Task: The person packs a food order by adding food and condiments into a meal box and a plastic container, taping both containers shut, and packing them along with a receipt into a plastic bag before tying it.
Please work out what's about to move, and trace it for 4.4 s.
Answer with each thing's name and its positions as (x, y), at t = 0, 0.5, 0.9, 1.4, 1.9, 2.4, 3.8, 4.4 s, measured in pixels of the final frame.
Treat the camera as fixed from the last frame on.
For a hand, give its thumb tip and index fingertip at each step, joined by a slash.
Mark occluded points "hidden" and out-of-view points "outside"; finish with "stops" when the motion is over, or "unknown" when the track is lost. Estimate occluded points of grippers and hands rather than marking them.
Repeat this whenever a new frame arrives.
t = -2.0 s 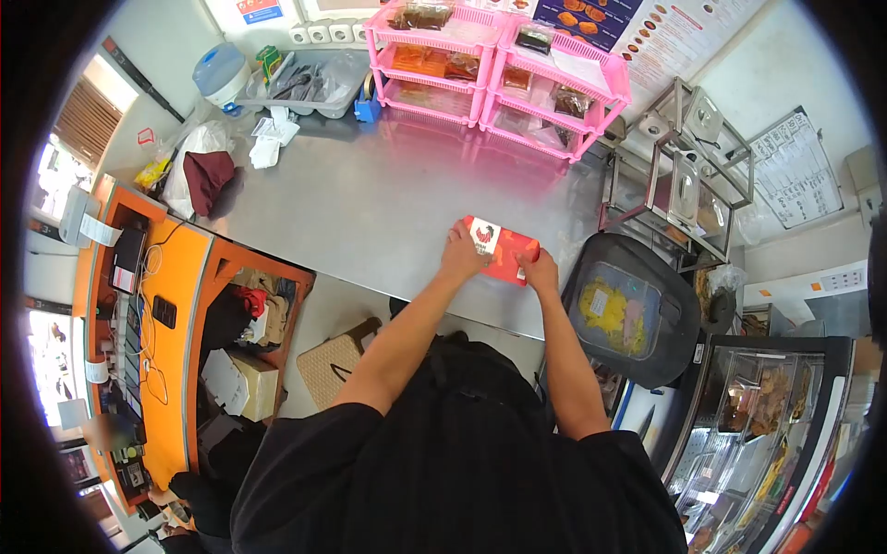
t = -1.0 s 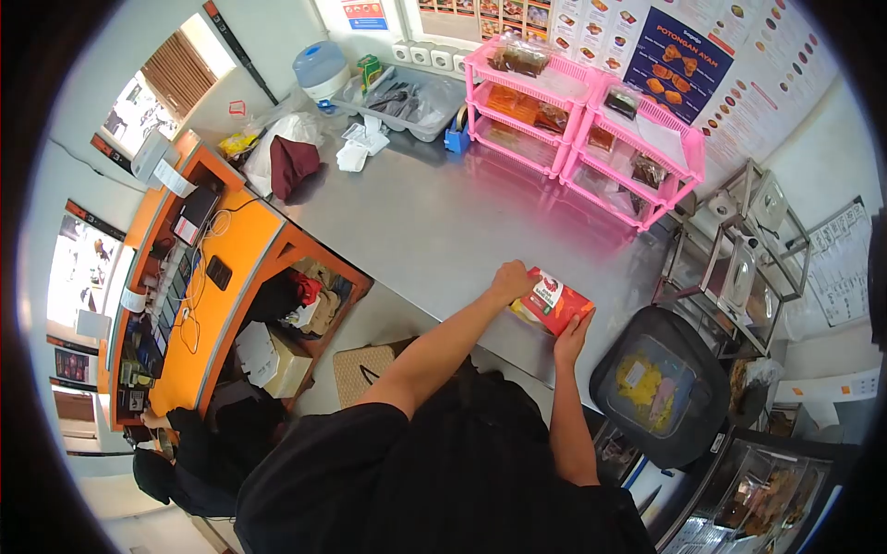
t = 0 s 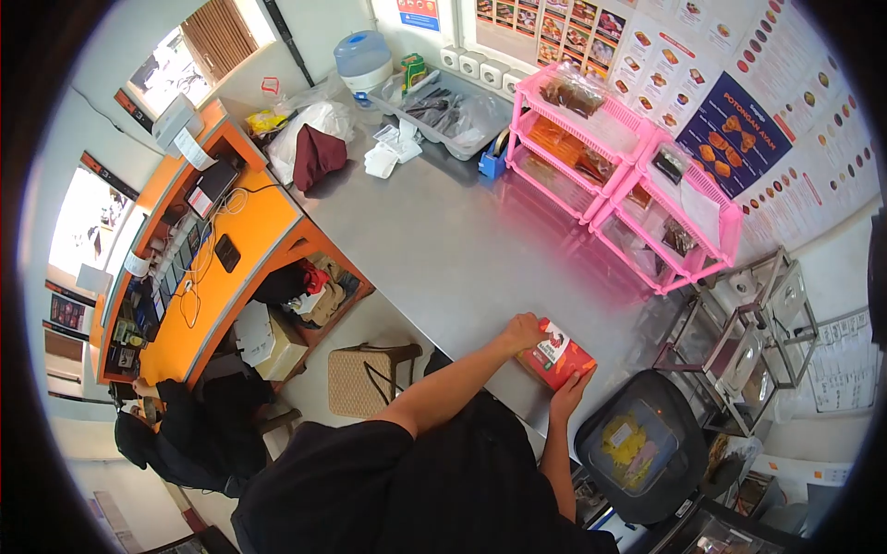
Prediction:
red meal box: (559, 356) (552, 335) (516, 268) (515, 270) (513, 272) (512, 270) (525, 264) (525, 264)
strip of clear tape: hidden hidden hidden hidden hidden hidden (485, 160) (487, 178)
left hand: (554, 338)/(527, 335) (539, 327)/(520, 296) (504, 283)/(522, 235) (504, 286)/(516, 241) (501, 284)/(513, 252) (472, 278)/(494, 268) (482, 169)/(477, 160) (475, 175)/(473, 168)
right hand: (578, 373)/(596, 366) (565, 346)/(586, 338) (512, 281)/(525, 242) (517, 291)/(520, 246) (518, 290)/(519, 259) (515, 296)/(518, 260) (484, 159)/(482, 164) (486, 180)/(485, 185)

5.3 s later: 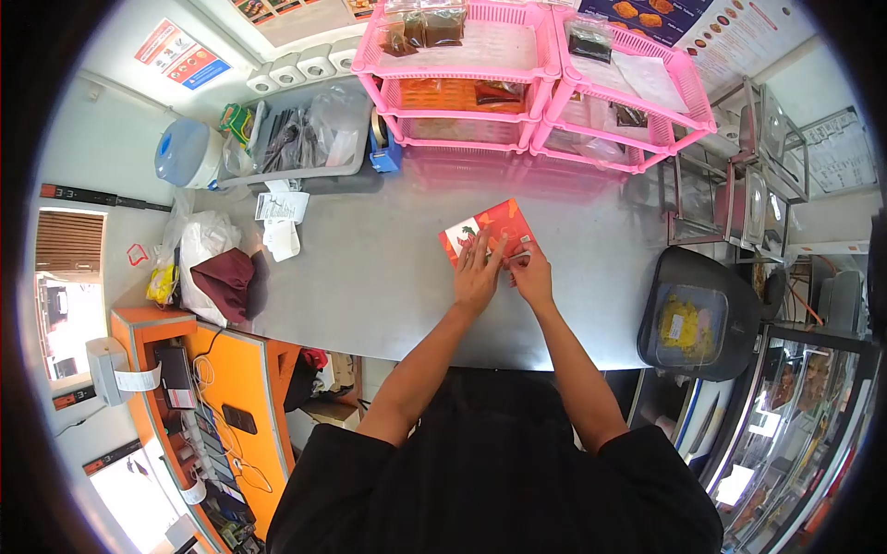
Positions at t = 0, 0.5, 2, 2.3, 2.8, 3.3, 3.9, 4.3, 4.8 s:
red meal box: (488, 235) (487, 231) (479, 234) (469, 259) (483, 260) stops
left hand: (498, 262)/(504, 236) (495, 261)/(506, 237) (458, 271)/(451, 240) (450, 306)/(441, 278) (579, 331)/(565, 335) (770, 441)/(776, 440) unknown
right hand: (508, 259)/(516, 252) (517, 271)/(525, 268) (508, 264)/(495, 239) (506, 279)/(492, 261) (652, 378)/(662, 363) unknown

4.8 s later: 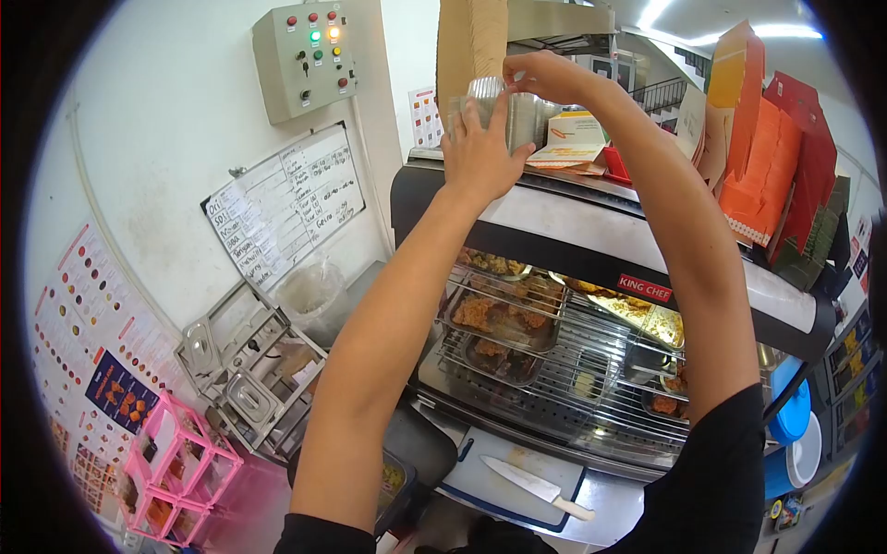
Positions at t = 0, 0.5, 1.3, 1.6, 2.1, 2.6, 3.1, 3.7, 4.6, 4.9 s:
clear plastic clamshell container: (496, 89) (498, 77) (528, 49) outside (182, 468) outside outside (702, 527) outside outside
white wrapped rice ball: hidden hidden hidden hidden hidden hidden hidden (789, 470) (811, 453) outside
left hand: (529, 148)/(496, 97) (524, 141)/(503, 100) (522, 135)/(507, 94) (525, 139)/(507, 96) (164, 501)/(112, 363) outside/(393, 553) outside (687, 517)/(678, 508) outside/(611, 549) outside
right hand: (511, 89)/(510, 82) (516, 74)/(521, 72) (545, 19)/(551, 26) outside (161, 353)/(158, 342) (431, 537)/(427, 531) (770, 522)/(766, 516) (787, 440)/(788, 438) (812, 452)/(817, 441) outside

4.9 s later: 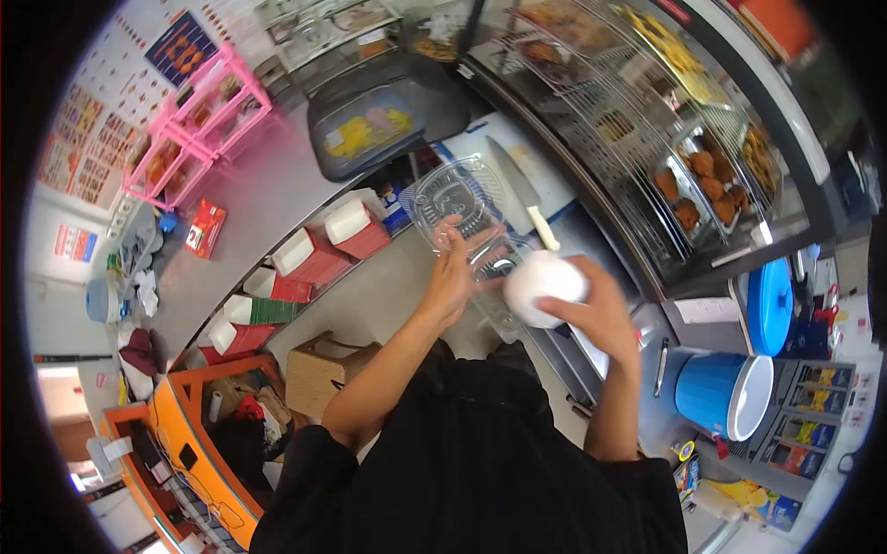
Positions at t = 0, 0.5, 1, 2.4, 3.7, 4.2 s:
clear plastic clamshell container: (480, 242) (429, 250) (586, 308) (322, 252) (253, 238) (253, 238)
white wrapped rice ball: (543, 288) (445, 269) (589, 323) (326, 251) (283, 216) (283, 216)
left hand: (447, 226)/(470, 217) (376, 241)/(425, 238) (594, 324)/(589, 286) (308, 266)/(292, 246) (171, 232)/(165, 233) (166, 228)/(167, 228)
right hand: (541, 306)/(560, 271) (456, 275)/(485, 219) (791, 318)/(806, 318) (348, 260)/(351, 250) (154, 215)/(158, 219) (161, 218)/(163, 218)

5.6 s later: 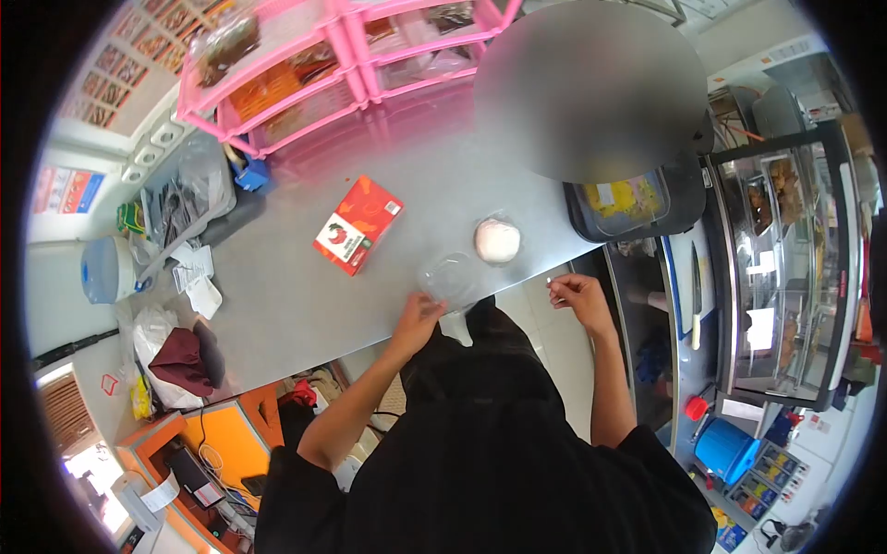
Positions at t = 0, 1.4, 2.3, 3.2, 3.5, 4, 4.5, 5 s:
clear plastic clamshell container: (471, 263) (496, 241) stops
strip of clear tape: (550, 284) (535, 255) stops
left hand: (443, 303)/(436, 296) (535, 262)/(529, 247) (529, 256)/(526, 254) (533, 246)/(532, 249) stops
right hand: (553, 285)/(550, 288) (539, 249)/(539, 251) (537, 252)/(535, 252) (540, 256)/(541, 254) (541, 256)/(541, 253) (542, 253)/(544, 253) (542, 251)/(538, 252) (536, 247)/(533, 251)

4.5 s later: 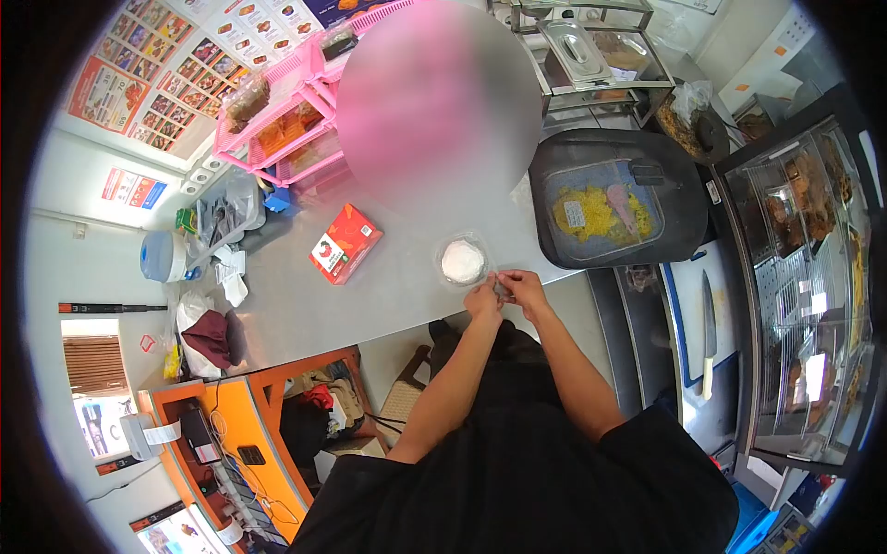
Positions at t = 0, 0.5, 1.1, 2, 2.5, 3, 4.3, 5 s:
clear plastic clamshell container: (463, 263) (462, 261) (459, 258) (424, 245) (424, 245) (424, 245) (424, 245) (425, 252)
white wrapped rice ball: (462, 262) (462, 259) (457, 255) (436, 250) (424, 247) stops
strip of clear tape: (496, 281) (492, 280) (477, 284) hidden hidden hidden hidden hidden
strip of clear tape: hidden hidden hidden hidden (262, 200) (277, 207) (496, 253) (457, 267)
left hand: (491, 271)/(493, 282) (491, 271)/(494, 279) (476, 279)/(474, 287) (270, 214)/(281, 207) (270, 215)/(276, 205) (271, 220)/(279, 201) (455, 266)/(462, 267) (446, 268)/(453, 271)
right hand: (499, 274)/(498, 276) (494, 271)/(491, 274) (481, 276)/(481, 284) (260, 191)/(267, 196) (259, 198)/(263, 201) (276, 207)/(279, 210) (493, 249)/(491, 250) (456, 266)/(459, 248)

